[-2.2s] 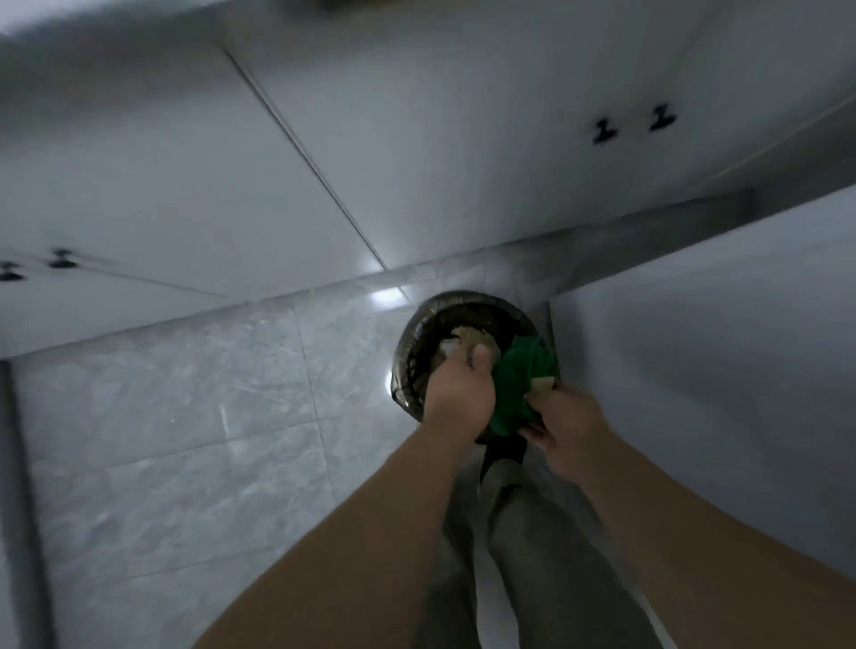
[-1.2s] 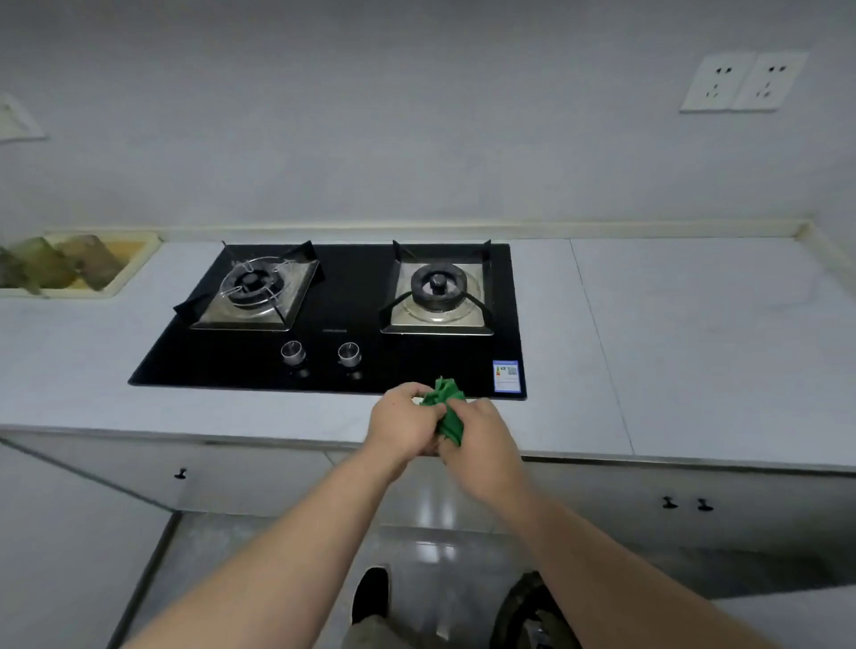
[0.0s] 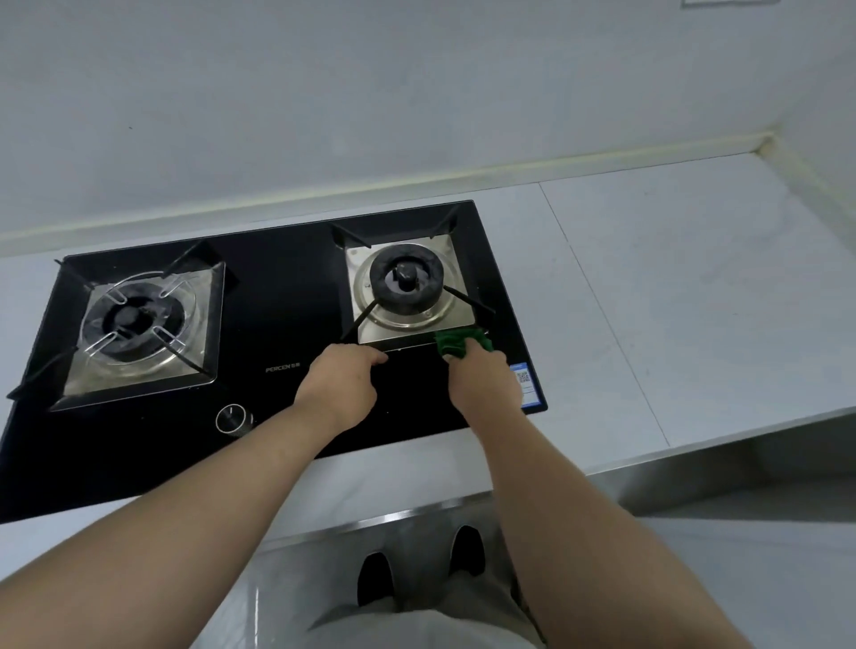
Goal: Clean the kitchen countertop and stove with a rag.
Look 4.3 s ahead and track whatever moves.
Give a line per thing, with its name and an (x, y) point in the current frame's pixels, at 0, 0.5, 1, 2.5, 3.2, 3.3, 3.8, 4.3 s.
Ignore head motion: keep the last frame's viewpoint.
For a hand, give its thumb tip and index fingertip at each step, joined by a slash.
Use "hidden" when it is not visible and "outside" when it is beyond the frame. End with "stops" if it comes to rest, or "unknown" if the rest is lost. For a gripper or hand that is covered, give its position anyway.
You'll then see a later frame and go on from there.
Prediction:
green rag: (461, 343) (548, 332) (294, 463) (215, 455) (376, 430) (355, 408) (370, 360) (505, 340)
left hand: (356, 377)/(385, 351) (363, 406)/(395, 380) (287, 459)/(288, 463) (203, 475)/(220, 460) (346, 463)/(380, 429) (340, 436)/(361, 416) (336, 382)/(355, 390) (481, 351)/(498, 338)
right hand: (455, 356)/(467, 349) (544, 346)/(555, 347) (273, 507)/(293, 447) (207, 500)/(235, 449) (372, 460)/(380, 428) (353, 438)/(357, 409) (364, 388)/(369, 369) (499, 348)/(503, 339)

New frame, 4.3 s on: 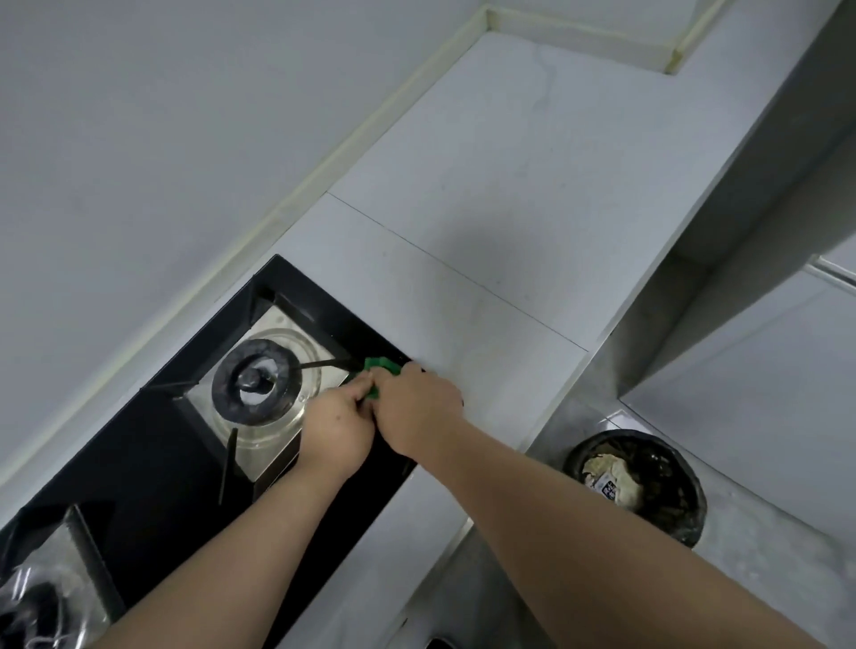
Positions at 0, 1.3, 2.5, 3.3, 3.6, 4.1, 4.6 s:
green rag: (380, 372) (564, 255) (695, 36) (726, 76) (708, 88) (614, 196) (683, 104)
left hand: (366, 401)/(375, 374) (538, 262)/(545, 225) (663, 15)/outside (678, 80)/(726, 65) (662, 88)/(714, 80) (568, 192)/(607, 199) (672, 69)/(705, 80)
right hand: (376, 387)/(379, 372) (558, 271)/(571, 226) (731, 50)/(716, 38) (729, 101)/(737, 84) (725, 115)/(728, 100) (624, 219)/(622, 207) (690, 126)/(690, 113)

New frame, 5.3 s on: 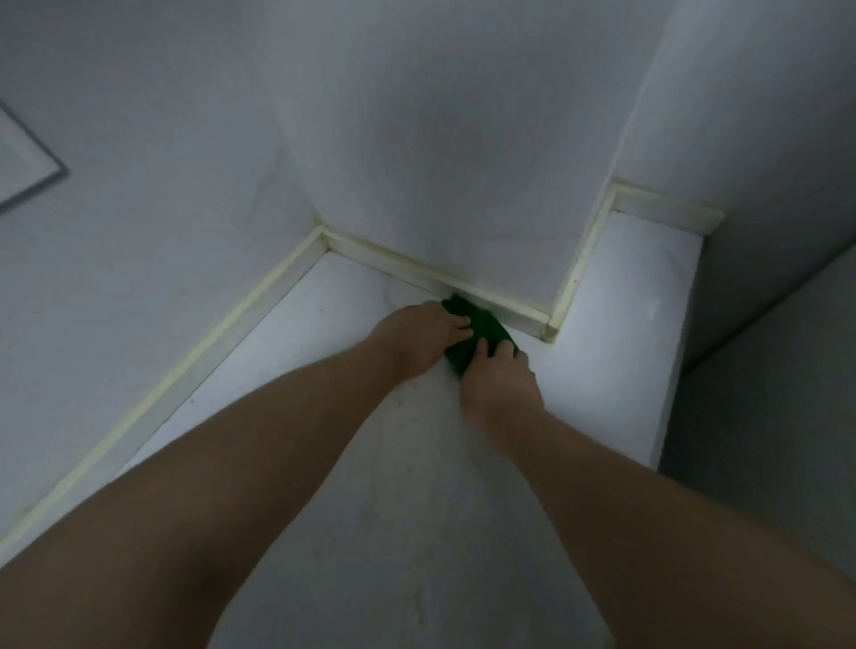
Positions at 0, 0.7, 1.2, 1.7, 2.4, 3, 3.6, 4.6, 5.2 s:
green rag: (476, 335) (346, 262) (335, 270) (339, 383) (347, 608) (404, 319) (457, 388) (560, 515) (374, 369)
pile of yellow crumbs: hidden (405, 490) (405, 490) (405, 490) (350, 584) (396, 634) stops
left hand: (445, 337)/(475, 323) (340, 275)/(340, 274) (318, 286)/(320, 281) (309, 408)/(301, 412) (291, 631)/(294, 642) (377, 336)/(388, 329) (435, 393)/(461, 377) (507, 491)/(549, 481) (347, 379)/(376, 367)
right hand: (474, 367)/(485, 342) (359, 283)/(367, 265) (353, 293)/(346, 268) (370, 393)/(342, 374) (372, 627)/(359, 592) (421, 318)/(405, 311) (470, 400)/(464, 373) (585, 554)/(573, 515) (355, 413)/(367, 399)

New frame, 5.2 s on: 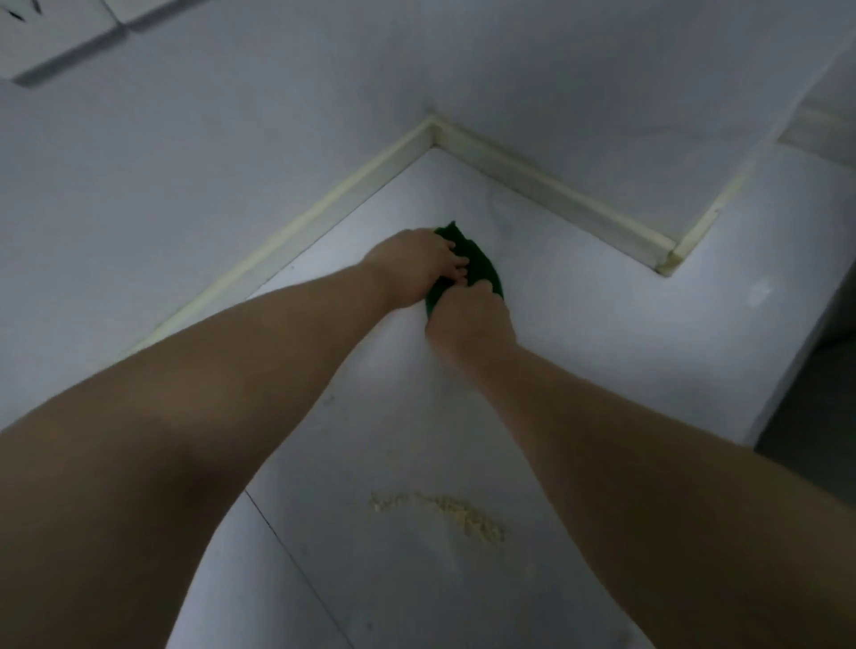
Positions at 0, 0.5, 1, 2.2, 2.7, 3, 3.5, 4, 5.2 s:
green rag: (468, 268) (369, 224) (220, 334) (155, 522) outside outside (125, 608) (125, 534) outside
left hand: (437, 275)/(467, 270) (348, 240)/(340, 248) (197, 360)/(188, 375) (141, 571)/(162, 563) outside outside outside/(96, 643) (99, 598)/(123, 581) outside
right hand: (446, 303)/(457, 295) (374, 242)/(378, 236) (237, 356)/(233, 338) (195, 488)/(151, 528) (335, 622)/outside outside (153, 546)/(78, 591) (187, 495)/(129, 512) outside

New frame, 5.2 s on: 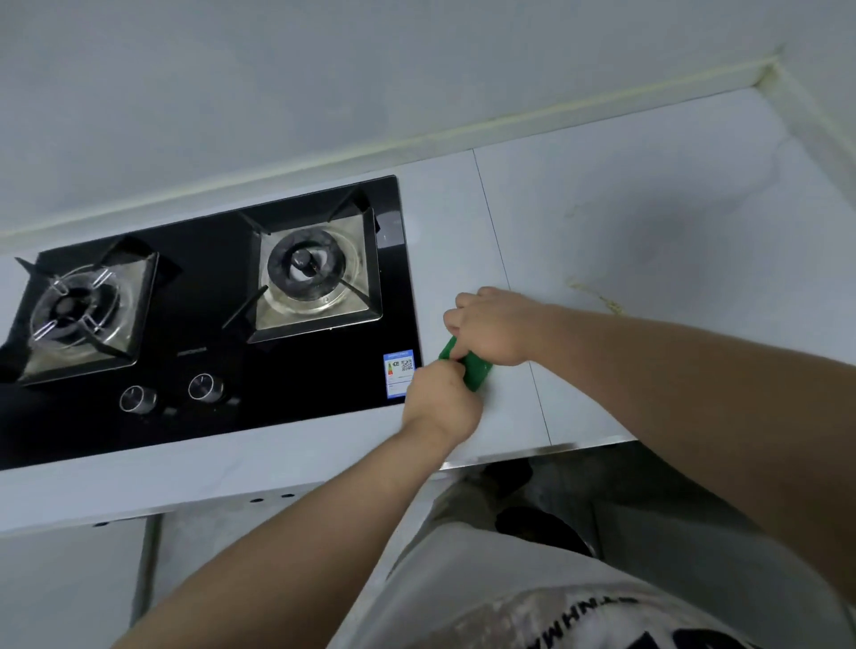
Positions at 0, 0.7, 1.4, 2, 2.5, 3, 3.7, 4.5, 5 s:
green rag: (467, 363) (308, 370) (383, 337) (484, 277) (663, 119) (659, 147) (510, 244) (670, 213) (702, 317)
left hand: (456, 392)/(466, 395) (293, 390)/(302, 357) (364, 357)/(378, 328) (452, 286)/(480, 274) (620, 106)/(654, 101) (623, 139)/(643, 145) (488, 255)/(508, 243) (620, 204)/(650, 211) (653, 288)/(683, 315)
right hand: (486, 339)/(453, 362) (315, 349)/(305, 335) (401, 348)/(391, 314) (500, 265)/(473, 252) (675, 139)/(685, 99) (658, 162)/(660, 146) (535, 259)/(512, 245) (701, 219)/(672, 207) (678, 349)/(705, 316)

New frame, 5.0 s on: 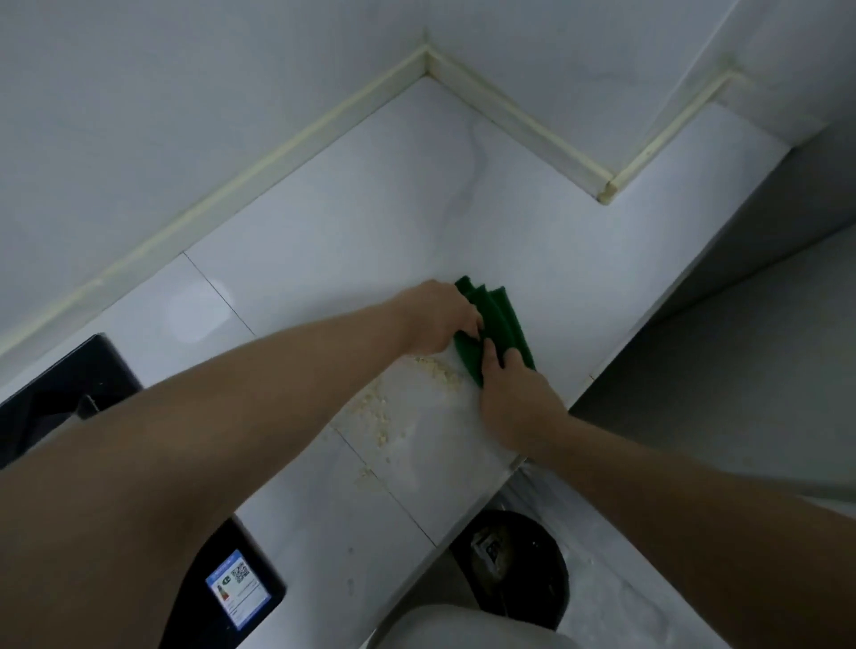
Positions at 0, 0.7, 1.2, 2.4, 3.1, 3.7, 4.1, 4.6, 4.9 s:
green rag: (491, 332) (328, 399) (317, 462) (311, 536) (289, 612) (371, 514) (428, 446) (483, 410) (485, 420)
pile of yellow crumbs: (421, 377) (334, 463) (335, 523) (354, 565) (362, 579) (423, 546) (472, 488) (488, 453) (483, 465)
left hand: (440, 324)/(478, 332) (281, 420)/(326, 405) (263, 476)/(314, 450) (303, 600)/(317, 579) outside (396, 576)/(401, 553) (453, 488)/(452, 486) (458, 440)/(474, 429) (457, 442)/(475, 423)
right hand: (488, 377)/(492, 330) (351, 450)/(332, 398) (354, 480)/(333, 461) (347, 517)/(299, 543) (293, 566)/(262, 605) (375, 513)/(375, 508) (451, 424)/(420, 453) (504, 408)/(461, 391) (504, 423)/(471, 387)

